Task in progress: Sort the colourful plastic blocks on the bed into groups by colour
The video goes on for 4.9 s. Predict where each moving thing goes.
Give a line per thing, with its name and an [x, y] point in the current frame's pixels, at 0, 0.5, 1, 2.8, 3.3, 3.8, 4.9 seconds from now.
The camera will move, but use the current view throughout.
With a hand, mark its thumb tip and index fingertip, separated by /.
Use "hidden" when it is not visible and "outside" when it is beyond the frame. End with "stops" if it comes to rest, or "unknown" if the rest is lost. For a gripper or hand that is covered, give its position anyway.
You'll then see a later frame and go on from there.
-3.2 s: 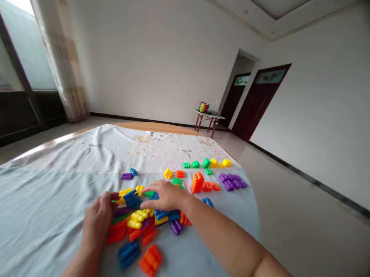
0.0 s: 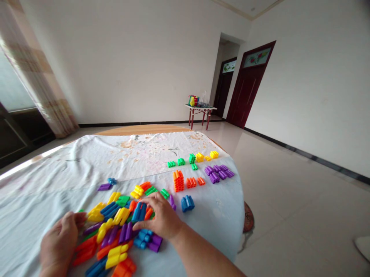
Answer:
blue three-tube block: [139, 212] [143, 213] [147, 207] [186, 200] stops
orange three-tube block: [173, 221] [173, 221] [173, 221] [173, 221] [168, 223] [161, 225] [152, 210]
right hand: [132, 230]/[139, 201] [139, 228]/[141, 204] [147, 223]/[150, 197] [188, 212]/[179, 190] [169, 235]/[156, 228] [153, 229]/[150, 227] [147, 212]/[147, 212]

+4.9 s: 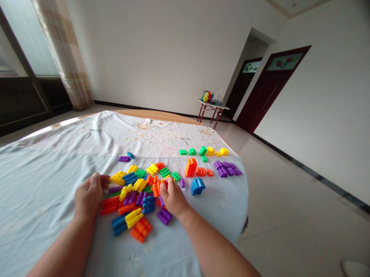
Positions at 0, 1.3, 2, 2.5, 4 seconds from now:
orange three-tube block: [162, 187] [160, 193] [207, 166] [204, 167] [202, 168]
blue pegged block: [149, 204] [149, 204] [149, 204] [149, 204] [156, 199]
right hand: [164, 185]/[163, 185] [165, 197]/[156, 184] [207, 172]/[204, 162] [205, 174]/[199, 163] [150, 213]/[156, 194]

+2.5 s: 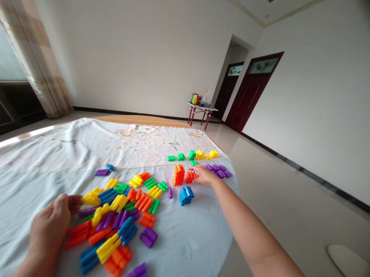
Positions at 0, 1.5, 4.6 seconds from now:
blue pegged block: [127, 230] [135, 221] [188, 192]
right hand: [194, 181]/[188, 170] [128, 238]/[137, 213] [186, 207]/[178, 184]

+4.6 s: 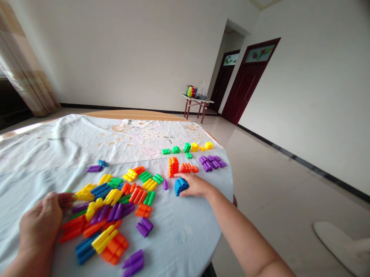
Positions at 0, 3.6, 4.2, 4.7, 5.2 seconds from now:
blue pegged block: [182, 183] [194, 189] stops
wide orange block: [138, 195] [131, 195] [132, 201] [136, 203] [134, 213]
left hand: [58, 200]/[71, 197] [58, 194]/[67, 200] [59, 194]/[70, 199] [39, 207]/[45, 205] [54, 211]/[45, 208]
right hand: [181, 197]/[173, 176] [130, 209]/[130, 193] [139, 197]/[134, 190] [134, 205]/[132, 196] [136, 204]/[133, 205]

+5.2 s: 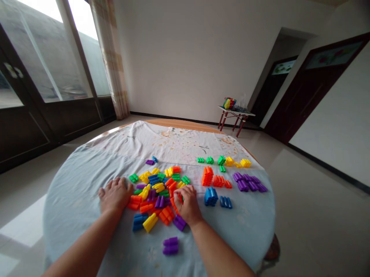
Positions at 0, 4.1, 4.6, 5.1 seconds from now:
right hand: [177, 196]/[174, 196] [249, 176]/[249, 172] [250, 169]/[247, 164] [188, 196]/[183, 192]

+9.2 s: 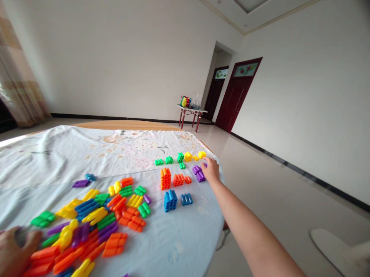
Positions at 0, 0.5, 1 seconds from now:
right hand: [204, 163]/[203, 159] [136, 212]/[129, 208] [133, 222]/[125, 219]

